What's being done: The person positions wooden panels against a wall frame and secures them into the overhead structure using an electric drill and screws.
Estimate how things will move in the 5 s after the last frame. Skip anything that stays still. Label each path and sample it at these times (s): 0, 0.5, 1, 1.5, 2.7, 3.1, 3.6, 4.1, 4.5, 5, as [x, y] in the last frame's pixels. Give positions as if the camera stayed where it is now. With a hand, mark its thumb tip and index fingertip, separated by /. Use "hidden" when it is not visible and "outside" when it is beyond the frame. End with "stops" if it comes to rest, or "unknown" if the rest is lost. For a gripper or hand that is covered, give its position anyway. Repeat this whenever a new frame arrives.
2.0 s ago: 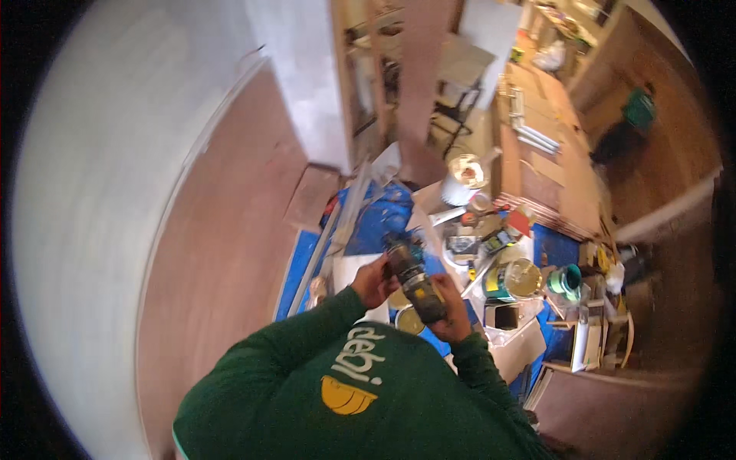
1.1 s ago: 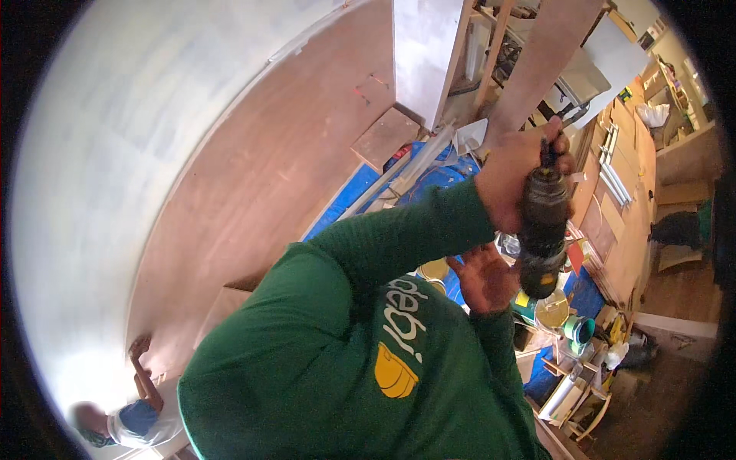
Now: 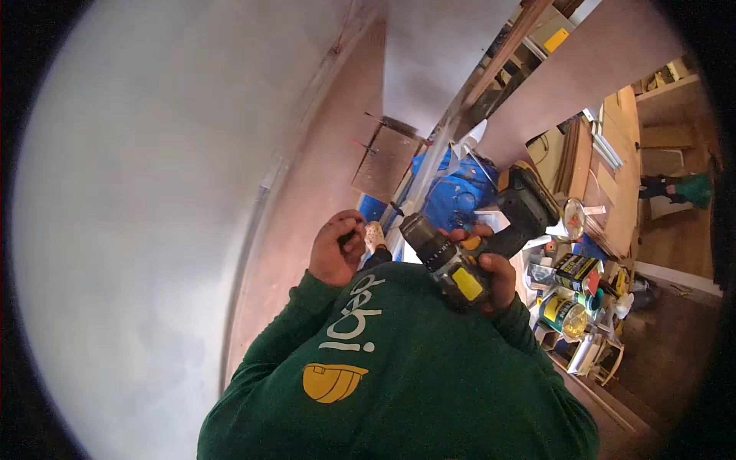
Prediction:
yellow and black cordless drill: [483, 244] [503, 197] [525, 70] [477, 50] [450, 16] [457, 10] [454, 10] [450, 7] [442, 1] [432, 10]
handful of black screws: [345, 239] [362, 179] hidden hidden hidden hidden hidden hidden [404, 86] [393, 109]
black screw: hidden [372, 163] [424, 86] hidden hidden [382, 8] [380, 8] [380, 8] hidden hidden
left hand: [350, 219]/[357, 215] [363, 154]/[371, 165] [418, 76]/[419, 85] [405, 34]/[414, 40] [382, 25]/[396, 25] [411, 23]/[433, 30] [412, 21]/[431, 27] [409, 21]/[430, 26] [394, 80]/[407, 82] [386, 97]/[395, 99]
right hand: [490, 262]/[474, 230] [471, 237]/[468, 195] [515, 100]/[504, 77] [471, 65]/[462, 48] [433, 30]/[425, 17] [432, 27]/[427, 18] [430, 26]/[428, 18] [428, 24]/[424, 18] [427, 22]/[428, 15] [428, 26]/[421, 18]

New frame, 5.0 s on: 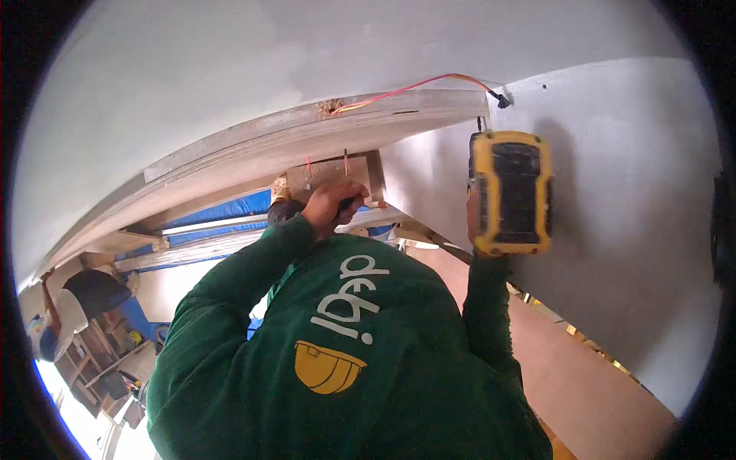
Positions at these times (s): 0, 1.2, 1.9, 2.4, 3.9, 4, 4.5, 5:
yellow and black cordless drill: [508, 192] [457, 296] [157, 362] [82, 390] [93, 340] stops
handful of black screws: [346, 204] [311, 253] [124, 293] hidden hidden hidden [105, 275] [94, 269]
black screw: hidden [339, 232] [122, 286] [67, 298] [92, 247] [89, 247] [66, 255] [65, 254]
left hand: [356, 187]/[361, 197] [317, 227]/[324, 224] [110, 273]/[117, 273] [60, 292]/[68, 294] [84, 236]/[95, 243] [81, 237]/[94, 244] [105, 270]/[110, 272] [91, 256]/[97, 268]
right hand: [481, 196]/[488, 181] [416, 304]/[421, 295] [164, 356]/[147, 350] [95, 383]/[80, 373] [91, 328]/[87, 328] stops

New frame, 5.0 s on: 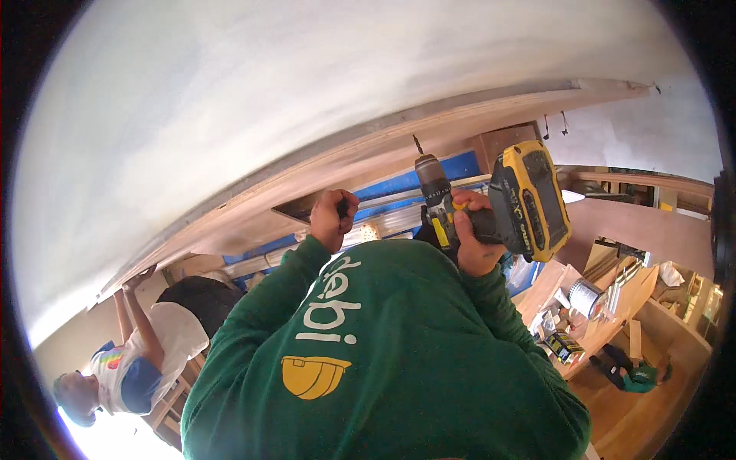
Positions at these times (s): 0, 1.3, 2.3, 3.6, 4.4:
yellow and black cordless drill: [500, 209] [442, 240] [396, 274] [396, 297] [433, 393]
handful of black screws: [343, 208] hidden [318, 334] [282, 430] [274, 305]
left hand: [339, 192]/[351, 204] [347, 266]/[351, 278] [302, 319]/[314, 319] [266, 416]/[280, 412] [264, 273]/[277, 283]
right hand: [457, 215]/[472, 205] [424, 271]/[428, 261] [393, 304]/[382, 292] [383, 339]/[377, 327] [387, 395]/[400, 391]

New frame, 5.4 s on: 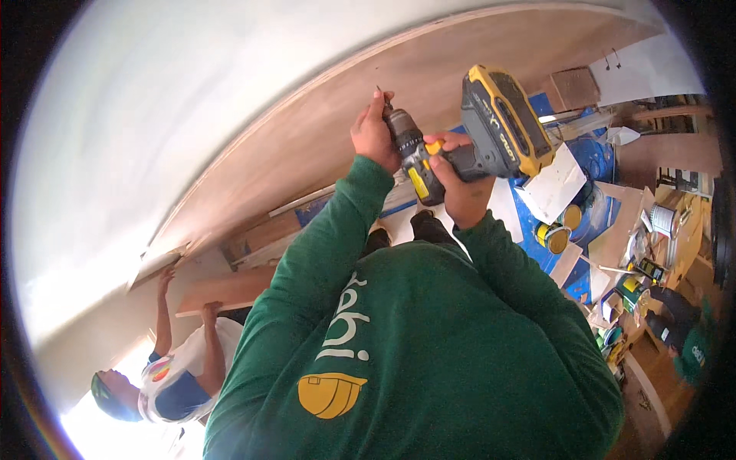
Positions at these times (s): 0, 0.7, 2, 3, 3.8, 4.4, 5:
yellow and black cordless drill: [477, 144] [477, 130] [478, 147] [462, 137] [395, 150] [389, 152] [372, 146]
handful of black screws: hidden hidden hidden [318, 231] [319, 222] [314, 223] [335, 254]
black screw: hidden hidden hidden hidden [308, 196] [306, 198] [301, 234]
left hand: [375, 96]/[390, 98] [377, 82]/[390, 89] [335, 153]/[346, 169] [313, 210]/[326, 209] [300, 205]/[309, 198] [295, 207]/[307, 201] [315, 243]/[323, 241]
right hand: [432, 161]/[446, 148] [430, 148]/[445, 133] [429, 160]/[438, 144] [434, 171]/[429, 153] [392, 189]/[379, 167] [388, 198]/[371, 176] [387, 197]/[364, 183]

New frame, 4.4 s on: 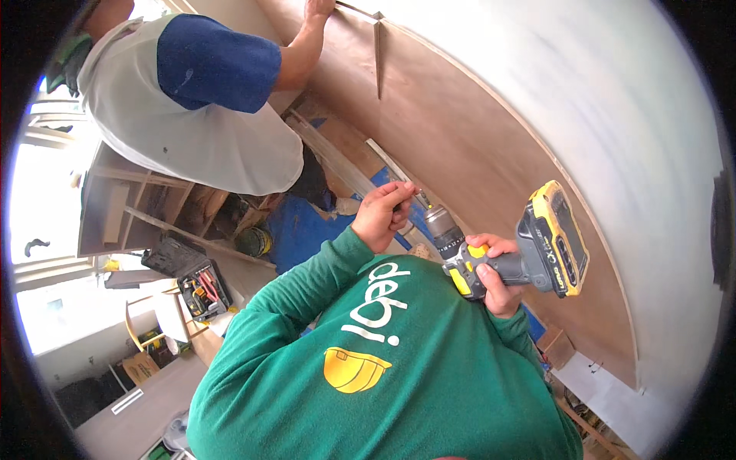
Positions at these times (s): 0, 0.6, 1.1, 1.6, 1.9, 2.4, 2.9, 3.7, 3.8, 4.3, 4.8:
yellow and black cordless drill: [517, 255] [516, 242] [520, 246] [524, 250] [522, 254] [527, 253] [518, 293] [508, 258] [511, 243] [519, 257] [512, 225]
handful of black screws: [398, 208] [368, 237] [355, 219] [360, 217] [357, 197] hidden hidden hidden hidden hidden hidden
black screw: [417, 192] [412, 211] [414, 200] [425, 197] [429, 188] [427, 184] [449, 235] [435, 220] hidden hidden hidden
left hand: [406, 185]/[413, 193] [368, 214]/[375, 220] [352, 202]/[358, 211] [357, 203]/[362, 210] [357, 185]/[361, 192] [351, 175]/[355, 182] [336, 89]/[343, 92] [351, 64]/[355, 68] [352, 66]/[359, 69] [365, 85]/[370, 93] [396, 215]/[404, 224]
right hand: [481, 269]/[494, 250] [481, 268]/[488, 248] [484, 270]/[492, 249] [484, 268]/[495, 250] [484, 267]/[497, 249] [483, 268]/[494, 248] [476, 306]/[484, 292] [466, 276]/[476, 270] [467, 267]/[477, 257] [504, 295]/[510, 272] [518, 261]/[519, 252]

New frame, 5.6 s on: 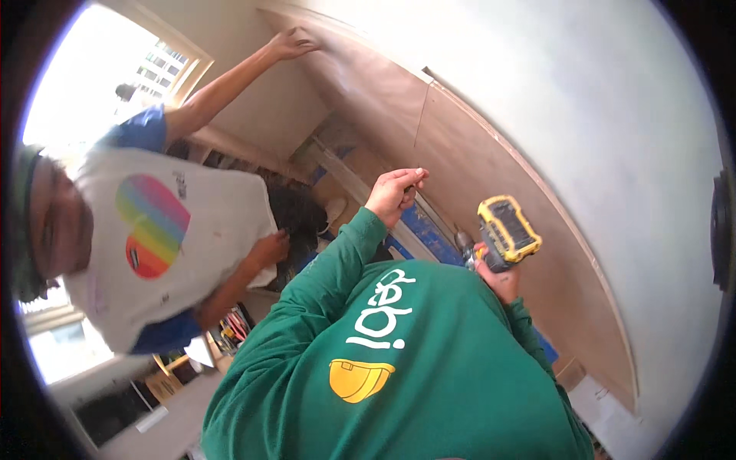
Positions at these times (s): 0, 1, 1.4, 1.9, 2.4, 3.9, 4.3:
yellow and black cordless drill: [500, 236] [464, 222] [448, 202] [447, 206] [449, 200] [427, 204] [425, 207]
left hand: [418, 174]/[424, 177] [428, 148]/[434, 157] [433, 136]/[437, 146] [436, 137]/[439, 149] [424, 123]/[435, 140] [419, 130]/[434, 140] [408, 148]/[415, 159]
right hand: [478, 263]/[484, 250] [424, 218]/[437, 211] [404, 196]/[418, 187] [403, 195]/[416, 192] [411, 189]/[422, 184] [386, 179]/[428, 161] [387, 182]/[436, 167]

